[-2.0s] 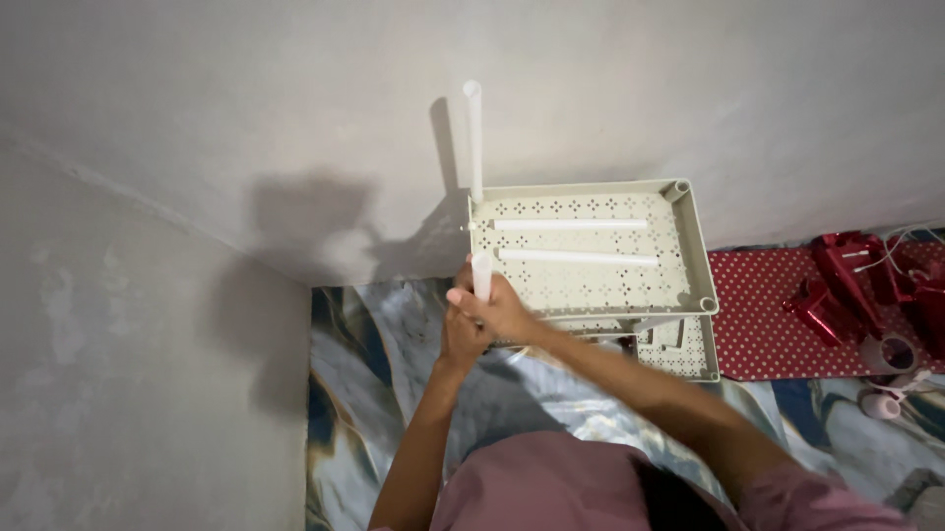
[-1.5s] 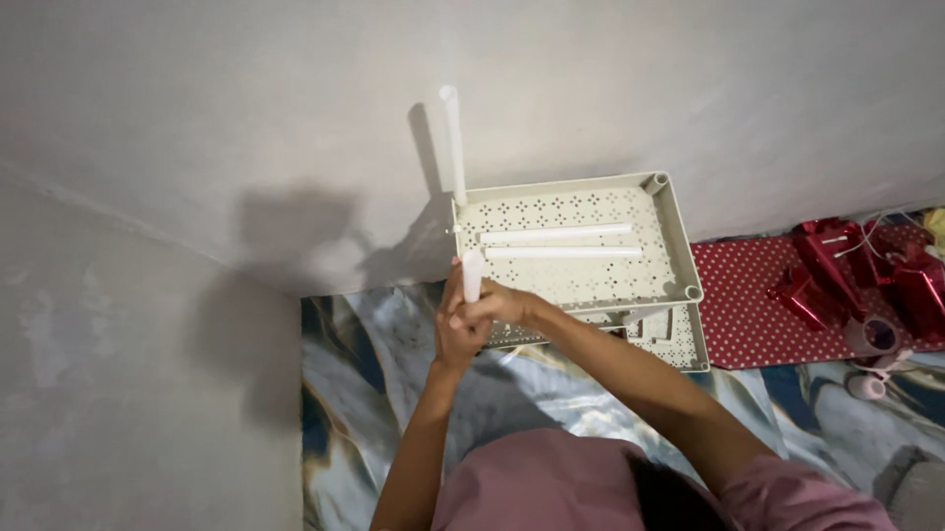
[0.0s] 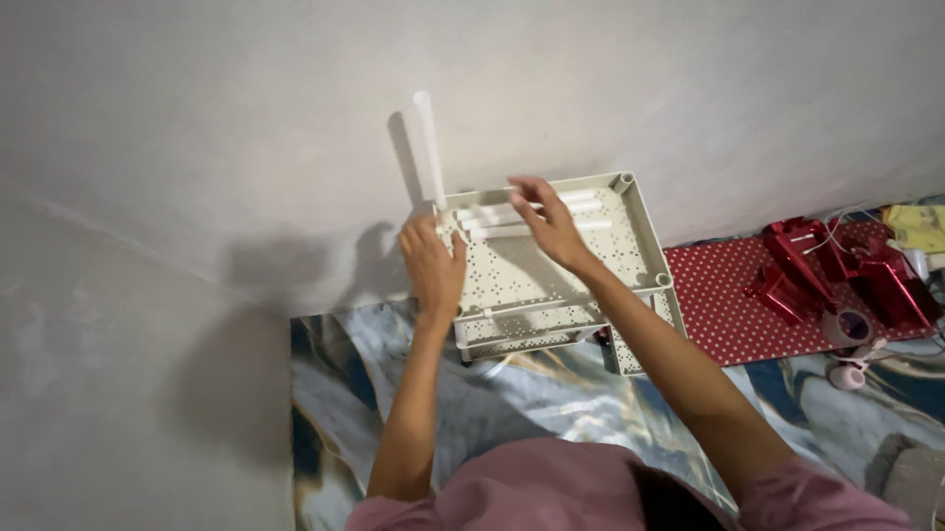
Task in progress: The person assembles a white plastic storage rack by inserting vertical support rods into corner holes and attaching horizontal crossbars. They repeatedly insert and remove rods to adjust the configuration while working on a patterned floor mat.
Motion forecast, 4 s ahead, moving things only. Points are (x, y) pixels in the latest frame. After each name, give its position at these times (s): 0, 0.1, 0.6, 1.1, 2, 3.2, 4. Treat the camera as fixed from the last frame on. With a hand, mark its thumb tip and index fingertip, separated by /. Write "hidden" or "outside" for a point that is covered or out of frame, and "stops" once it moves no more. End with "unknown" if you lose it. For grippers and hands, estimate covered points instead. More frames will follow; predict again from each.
cream perforated rack with trays: (532, 327) (532, 327) (532, 327) (532, 327) (532, 327) (570, 327) (529, 331)
white plastic rod: (431, 150) (431, 150) (438, 154) (432, 152) (526, 232) (544, 247) hidden
left hand: (457, 237)/(432, 217) (449, 221)/(419, 200) (451, 225)/(439, 205) (455, 230)/(436, 209) (458, 229)/(432, 193) (456, 326)/(461, 310) (457, 346)/(420, 337)
right hand: (514, 201)/(512, 183) (477, 182)/(482, 156) (414, 146)/(427, 180) (414, 166)/(414, 187) (548, 236)/(547, 225) (476, 334)/(475, 322) (597, 296)/(615, 272)

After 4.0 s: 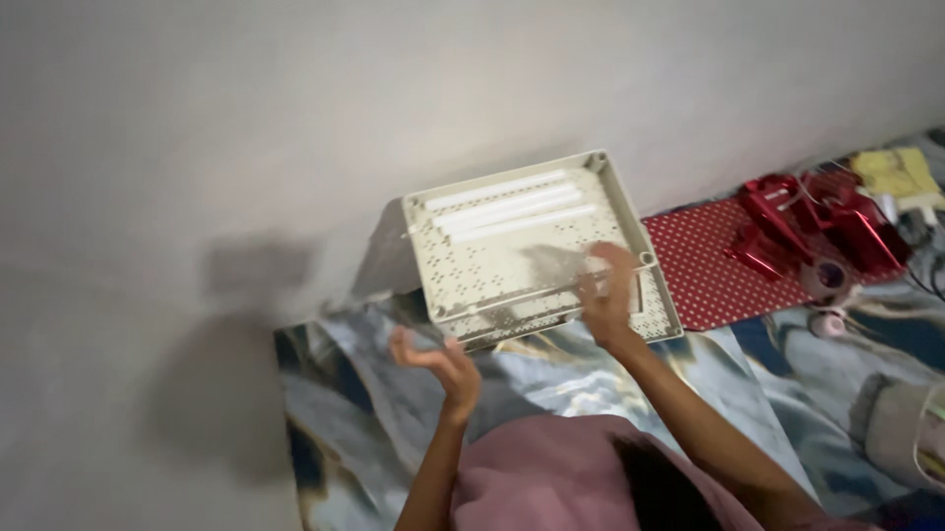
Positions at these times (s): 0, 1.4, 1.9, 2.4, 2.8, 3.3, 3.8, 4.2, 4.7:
cream perforated plastic tray: (524, 236) (529, 253) (556, 258) (535, 272) (498, 268) (521, 265) (526, 259) (521, 259) (532, 270)
cream perforated rack with trays: (517, 316) (495, 332) (506, 329) hidden hidden hidden hidden hidden hidden
left hand: (447, 339)/(407, 334) (606, 304)/(622, 298) (589, 331)/(632, 320) (539, 357)/(554, 362) (583, 369)/(572, 322) (610, 363)/(611, 345) (606, 362)/(612, 334) (595, 367)/(604, 340) (549, 385)/(572, 380)
right hand: (580, 273)/(595, 248) (629, 311)/(619, 300) (668, 273)/(671, 250) (652, 313)/(639, 295) (624, 322)/(598, 307) (607, 356)/(602, 332) (598, 349)/(582, 341) (586, 365)/(572, 350) (612, 251)/(617, 232)

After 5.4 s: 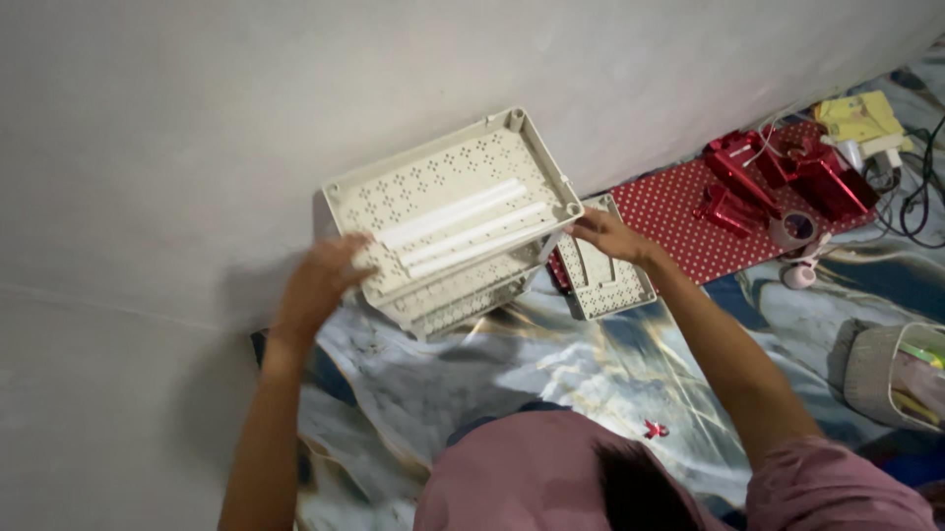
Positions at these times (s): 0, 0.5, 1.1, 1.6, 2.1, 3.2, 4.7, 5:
cream perforated plastic tray: (450, 204) (440, 207) (451, 219) (448, 220) (450, 223) (451, 237) (630, 154) (670, 193)
cream perforated rack with trays: (458, 288) (491, 281) (513, 289) (516, 286) (512, 290) (459, 318) (482, 244) (488, 231)
left hand: (357, 277)/(378, 271) (502, 284)/(498, 237) (519, 265)/(542, 243) (521, 262)/(540, 244) (519, 270)/(542, 253) (558, 263)/(561, 261) (661, 263)/(689, 242) (549, 280)/(547, 255)
right hand: (569, 227)/(558, 210) (570, 228)/(552, 213) (580, 240)/(557, 232) (580, 243)/(553, 236) (574, 240)/(555, 244) (553, 251)/(557, 248) (722, 247)/(709, 259) (712, 271)/(701, 278)

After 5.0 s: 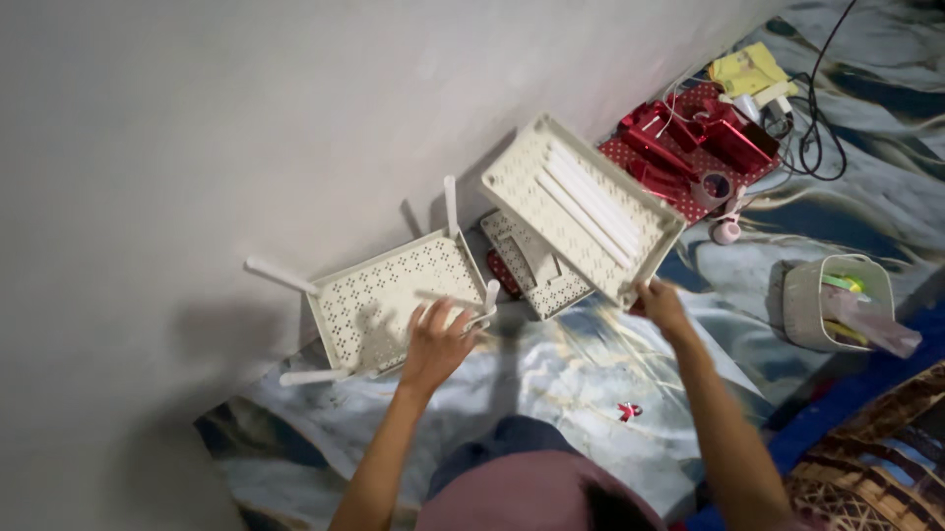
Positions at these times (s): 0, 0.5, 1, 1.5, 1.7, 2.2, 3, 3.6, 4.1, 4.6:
cream perforated plastic tray: (583, 209) (571, 258) (556, 263) (547, 261) stops
cream perforated rack with trays: (399, 302) (405, 307) (407, 306) (407, 319) (411, 325) (414, 346) (400, 350) stops
white plastic rod: (490, 298) (490, 298) (490, 298) (490, 298) (490, 298) (514, 331) (517, 308) (397, 375) (386, 365) (386, 365)
white plastic rod: (450, 207) (450, 207) (450, 207) (450, 207) (450, 207) (450, 207) (450, 207) (450, 207) (447, 227) (449, 231)
left hand: (478, 331)/(468, 308) (445, 366)/(430, 329) (422, 364)/(434, 331) (424, 370)/(436, 346) (436, 375)/(447, 351) (450, 382)/(460, 362) (430, 379)/(440, 349) (430, 380)/(438, 357) (432, 387)/(440, 357) (432, 389)/(438, 359)
right hand: (636, 279)/(629, 287) (591, 309)/(587, 316) (559, 330)/(568, 317) (561, 307)/(571, 289) (540, 313)/(536, 296) (516, 308)/(513, 331) (502, 291)/(500, 307) (424, 359)/(426, 339) (423, 244)/(446, 230) (437, 238)/(443, 245)

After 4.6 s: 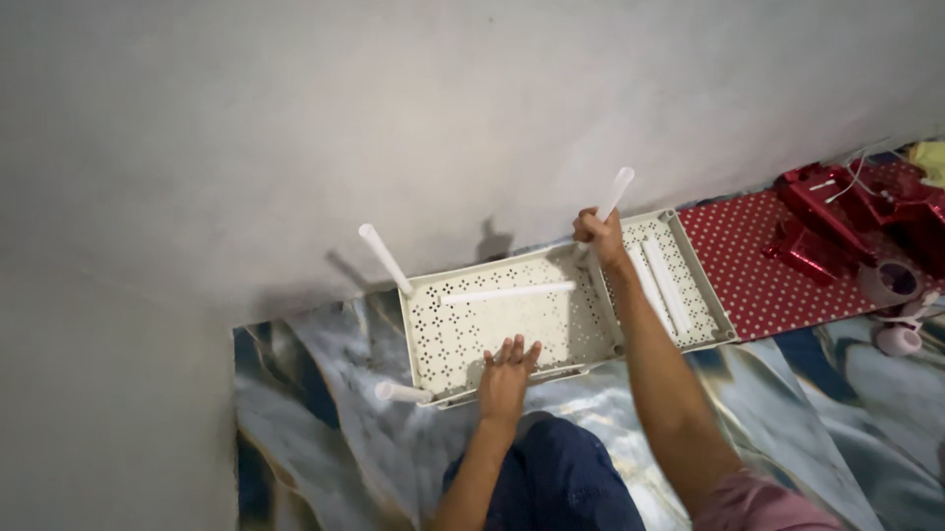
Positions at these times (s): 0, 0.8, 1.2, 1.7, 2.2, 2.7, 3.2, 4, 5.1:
white plastic rod: (607, 209) (632, 181) (485, 308) (460, 359) (460, 359) (460, 359) (460, 359) hidden hidden
white plastic rod: (402, 392) (402, 392) (402, 392) (402, 392) (408, 368) (413, 367) (411, 374) (501, 333) hidden
white plastic rod: (385, 260) (385, 260) (385, 260) (385, 260) (385, 260) (385, 260) (385, 260) (385, 260) (397, 244)
left hand: (519, 371)/(536, 342) (519, 370)/(534, 342) (528, 376)/(530, 342) (453, 400)/(380, 400) (437, 393)/(421, 359) (440, 395)/(434, 371) (445, 396)/(431, 364) (488, 375)/(449, 326) (507, 371)/(478, 310)
right hand: (583, 216)/(588, 225) (584, 193)/(594, 213) (494, 303)/(493, 286) (462, 331)/(458, 307) (395, 379)/(396, 368) (398, 391)/(416, 396) (388, 402)/(416, 401) (501, 334)/(500, 319) (379, 260)/(395, 272)

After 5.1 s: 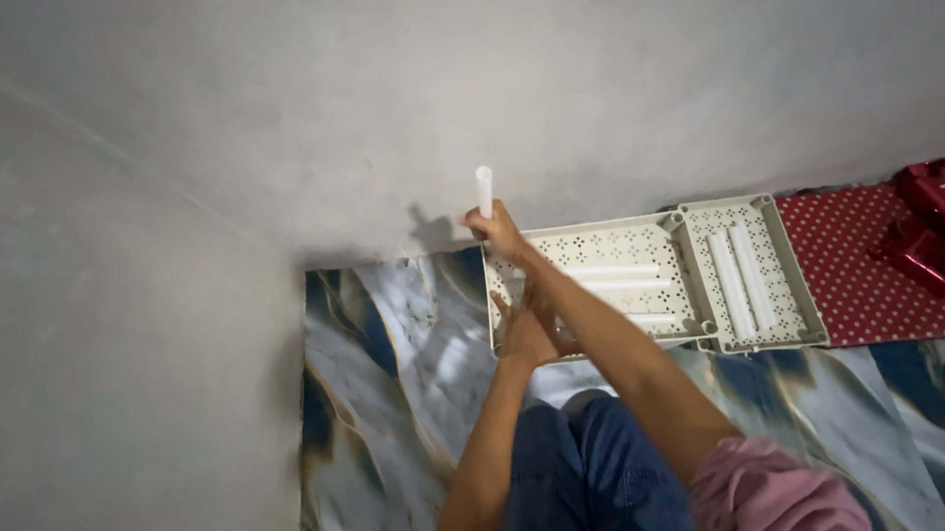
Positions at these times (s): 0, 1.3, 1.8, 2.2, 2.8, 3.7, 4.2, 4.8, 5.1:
cream perforated rack with trays: (598, 288) (583, 291) (588, 288) (595, 284) (599, 281) (609, 278) (599, 278) (593, 270) (583, 270)
white plastic rod: (486, 204) (584, 268) (604, 266) (604, 266) (604, 266) (604, 266) (604, 266) hidden hidden
left hand: (589, 343)/(564, 278) (595, 349)/(559, 286) (502, 361)/(490, 335) (511, 351)/(510, 339) (522, 349)/(515, 338) (533, 350)/(524, 335) (533, 350)/(534, 347) (542, 372)/(509, 352) (690, 338)/(680, 301)
right hand: (466, 217)/(480, 232) (591, 274)/(580, 254) (554, 362)/(542, 335) (527, 363)/(528, 349) (539, 360)/(530, 351) (507, 353)/(524, 335) (509, 360)/(521, 327) (725, 316)/(734, 300) (710, 310)/(697, 291)

